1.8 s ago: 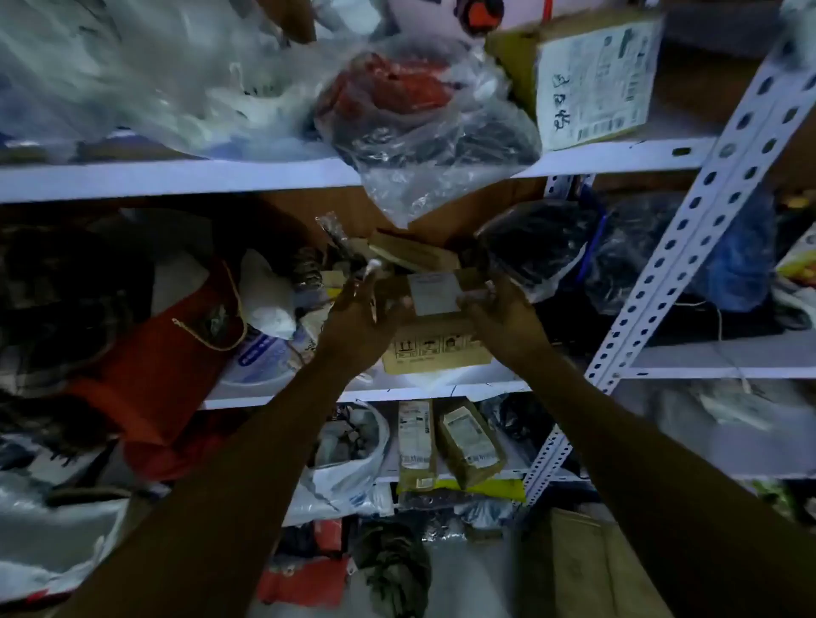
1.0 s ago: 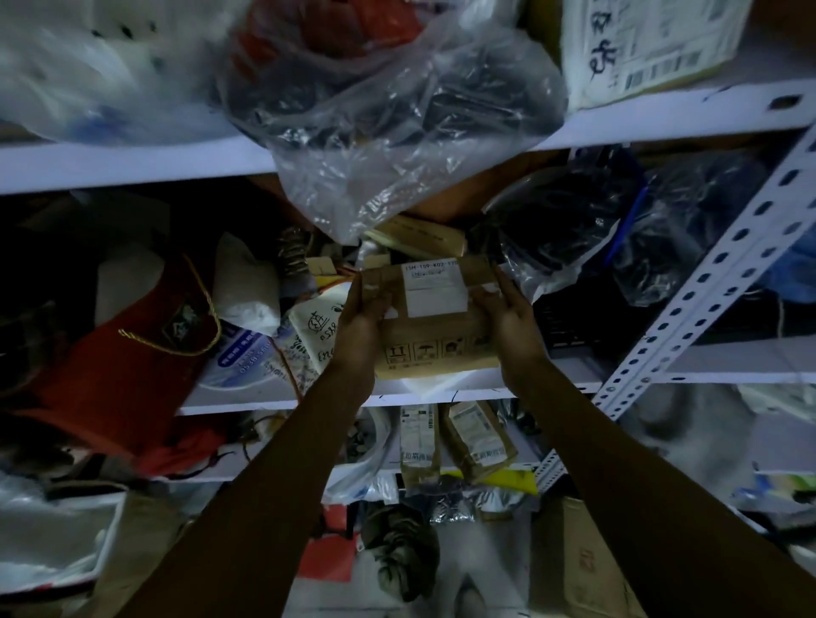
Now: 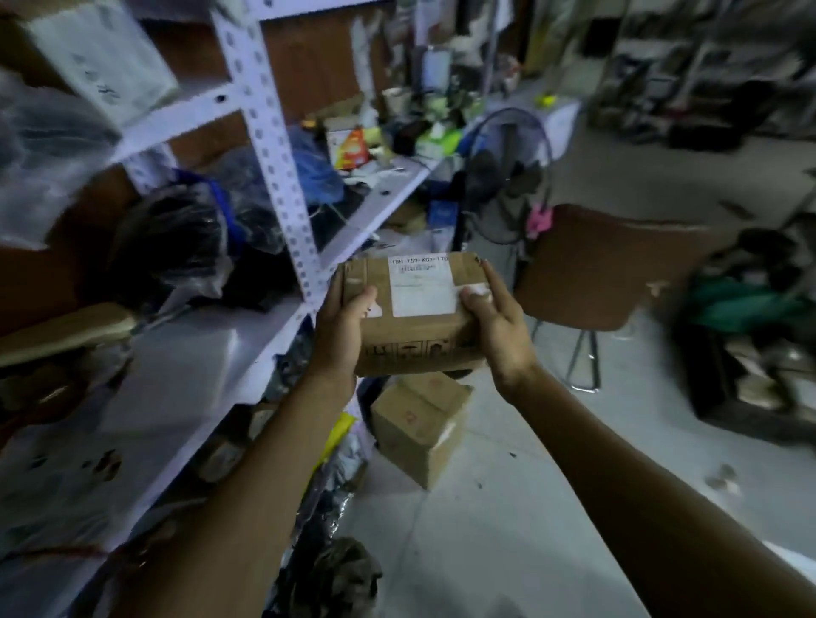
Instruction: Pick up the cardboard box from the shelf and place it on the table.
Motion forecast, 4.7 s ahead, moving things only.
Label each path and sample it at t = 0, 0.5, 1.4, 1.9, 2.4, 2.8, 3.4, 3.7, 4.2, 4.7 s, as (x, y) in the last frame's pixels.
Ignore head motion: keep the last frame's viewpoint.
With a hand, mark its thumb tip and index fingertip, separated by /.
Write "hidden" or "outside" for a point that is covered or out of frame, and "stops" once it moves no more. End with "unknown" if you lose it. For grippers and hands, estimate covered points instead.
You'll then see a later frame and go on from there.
small taped cardboard box with white label: (418, 312) (741, 376) outside outside outside outside outside outside outside outside
left hand: (373, 286)/(363, 265) (722, 331)/(704, 295) outside outside outside outside outside outside outside outside
right hand: (463, 288)/(479, 258) outside outside outside outside outside outside outside outside outside

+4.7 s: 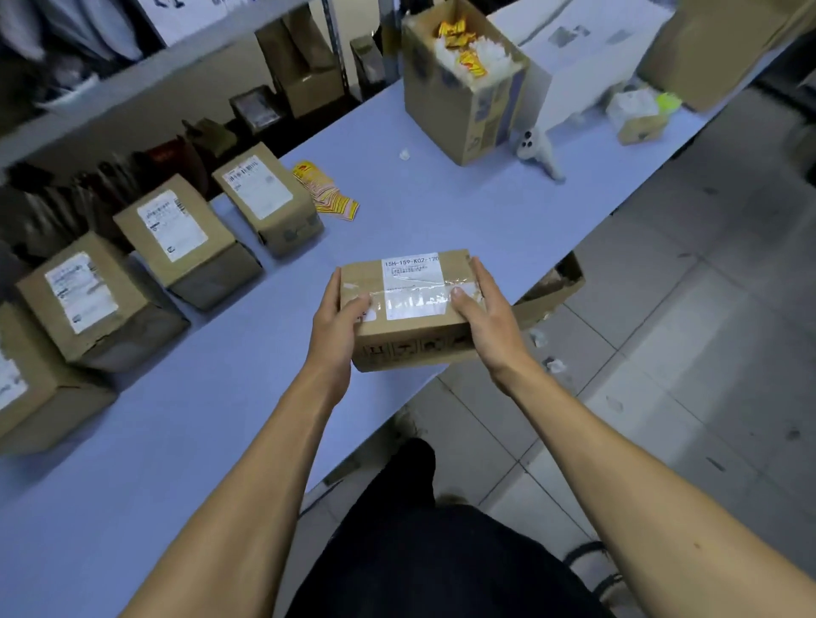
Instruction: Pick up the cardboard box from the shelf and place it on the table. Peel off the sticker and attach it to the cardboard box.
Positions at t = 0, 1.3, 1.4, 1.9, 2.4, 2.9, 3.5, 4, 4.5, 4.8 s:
small taped cardboard box with white label: (411, 308) (357, 269) stops
yellow and red fragile sticker: hidden hidden hidden hidden hidden hidden (315, 182) (314, 168) (331, 171) (331, 190)
left hand: (365, 297)/(344, 268) (335, 264)/(296, 266) (336, 268)/(294, 272) (346, 241)/(306, 228) (359, 233)/(326, 219) (352, 232)/(328, 223) (355, 235)/(329, 227) (355, 235)/(330, 227) (315, 208)/(320, 213) (316, 189)/(328, 196)
right hand: (454, 288)/(473, 256) (379, 229)/(373, 203) (376, 235)/(369, 208) (365, 215)/(359, 194) (361, 196)/(350, 184) (318, 182)/(298, 161) (321, 176)/(317, 176) (318, 152)/(320, 159) (341, 163)/(334, 164) (338, 181)/(333, 179)

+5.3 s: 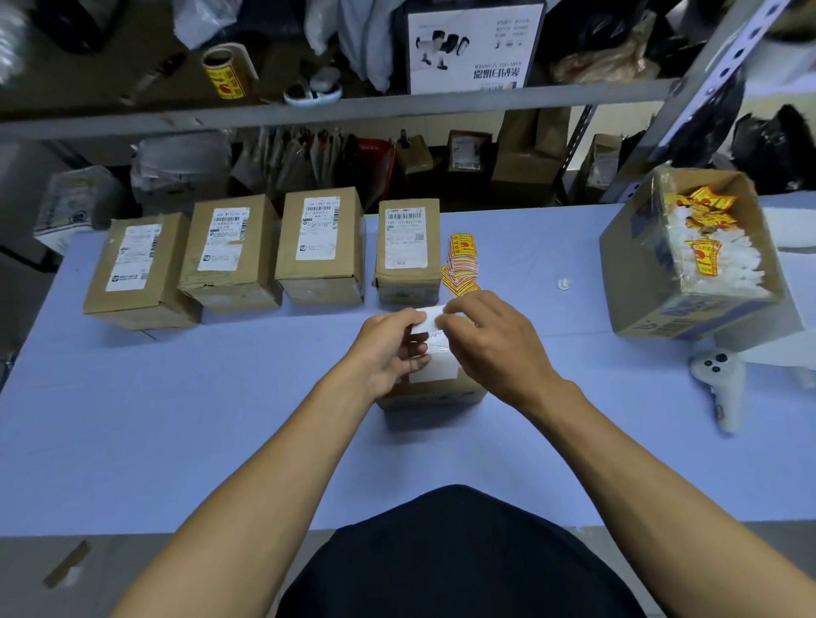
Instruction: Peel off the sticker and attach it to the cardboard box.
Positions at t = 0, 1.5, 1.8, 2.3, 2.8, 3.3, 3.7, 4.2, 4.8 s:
yellow and red fragile sticker: (431, 321) (425, 355) (421, 352) (420, 358) (432, 320) (446, 327) (444, 331) stops
left hand: (424, 318)/(428, 323) (420, 344)/(423, 346) (429, 337)/(431, 338) (432, 345)/(431, 347) (431, 328)/(431, 325) (445, 330)/(447, 324) (440, 330)/(443, 329) (438, 331)/(447, 326) (441, 330)/(448, 335)
right hand: (462, 324)/(452, 322) (447, 339)/(447, 345) (446, 337)/(445, 347) (444, 343)/(440, 353) (449, 326)/(445, 337) (448, 322)/(442, 334) (451, 327)/(438, 336) (452, 326)/(445, 338) (452, 328)/(450, 342)

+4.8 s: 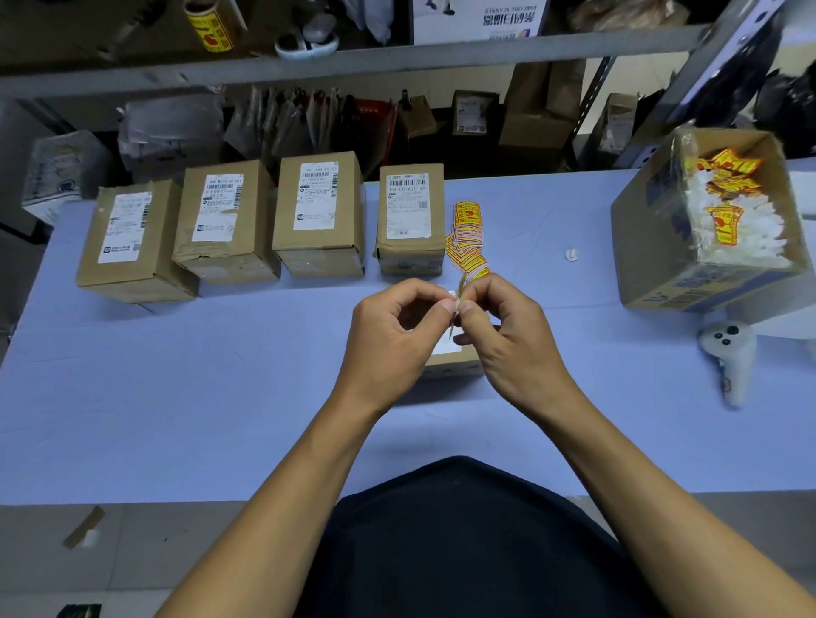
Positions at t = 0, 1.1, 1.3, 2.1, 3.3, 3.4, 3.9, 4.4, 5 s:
yellow and red fragile sticker: (453, 310) (457, 301) (458, 303) (447, 326) (463, 309) (466, 312) (480, 335) (480, 341) (479, 342)
white sticker backing paper: (460, 296) (526, 335) (519, 339) hidden hidden hidden hidden hidden hidden
left hand: (446, 303)/(454, 307) (436, 300)/(444, 300) (436, 302)/(446, 301) (432, 314)/(435, 315) (448, 306)/(450, 311) (451, 311)/(453, 316) (458, 328)/(463, 337) (458, 337)/(460, 345) (459, 335)/(445, 336)
right hand: (459, 300)/(456, 315) (535, 337)/(538, 348) (527, 343)/(525, 338) (471, 324)/(466, 322) (482, 303)/(477, 308) (482, 309)/(480, 314) (495, 330)/(492, 337) (492, 337)/(497, 345) (488, 334)/(498, 339)

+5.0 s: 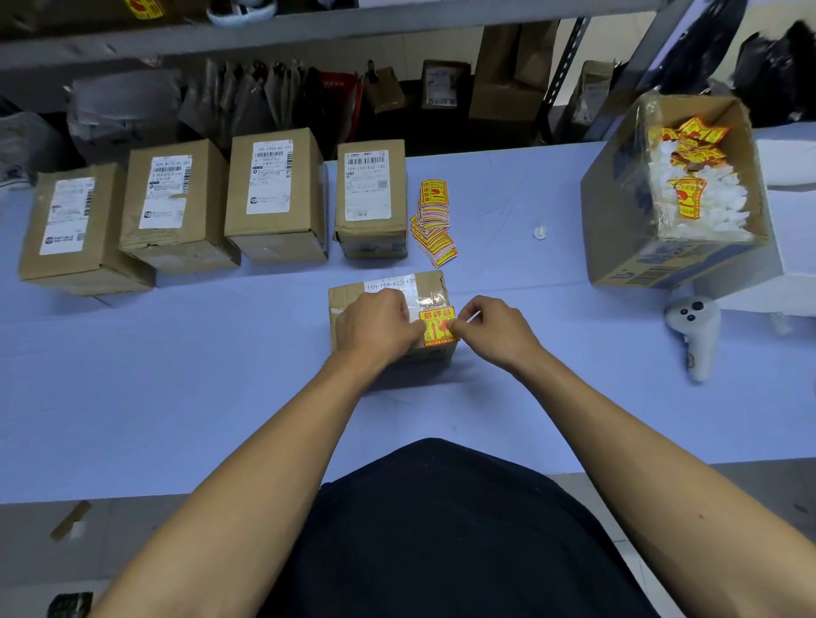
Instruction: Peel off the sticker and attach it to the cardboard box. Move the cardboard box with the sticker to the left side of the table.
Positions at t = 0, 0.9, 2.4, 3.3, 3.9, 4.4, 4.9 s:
small taped cardboard box with white label: (393, 319) (394, 317) (310, 343) (38, 415) outside outside outside
yellow and red fragile sticker: (437, 326) (438, 327) (360, 353) (56, 423) outside outside outside
left hand: (417, 320)/(402, 321) (353, 294)/(347, 290) (253, 332)/(260, 328) outside outside outside outside
right hand: (446, 318)/(459, 322) (431, 280)/(438, 286) (333, 310)/(333, 297) (19, 383)/(51, 375) outside/(1, 317) outside outside

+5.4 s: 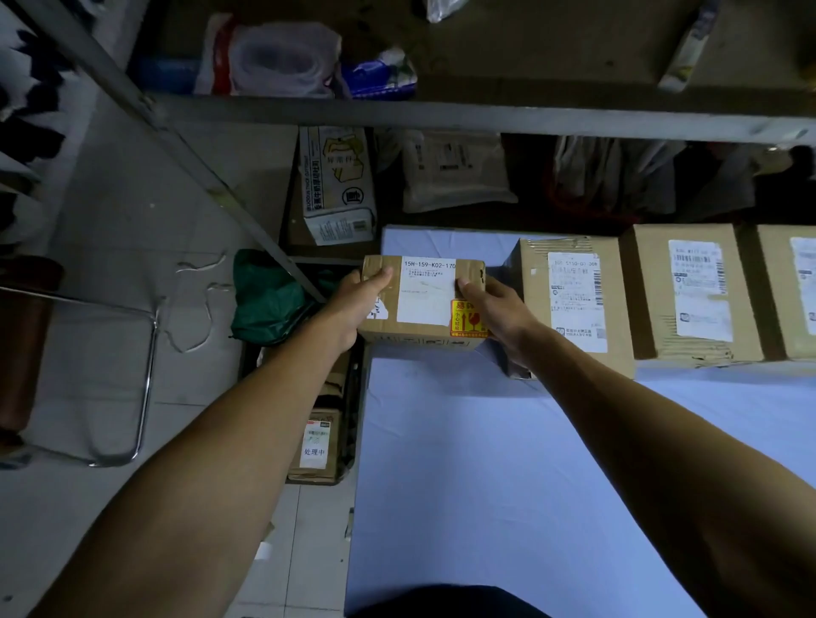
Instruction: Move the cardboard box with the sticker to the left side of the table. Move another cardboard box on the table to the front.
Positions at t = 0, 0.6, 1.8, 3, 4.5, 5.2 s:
small taped cardboard box with white label: (423, 301) (418, 297) (397, 288) stops
larger cardboard box with shipping label: (574, 306) (574, 306) (569, 308) (618, 419) outside outside
left hand: (393, 267)/(389, 277) (411, 266)/(382, 220) (574, 302)/(542, 256) (623, 418)/(606, 389) outside outside
right hand: (462, 281)/(455, 282) (492, 289)/(505, 255) (606, 302)/(617, 287) (700, 446)/(693, 384) outside outside

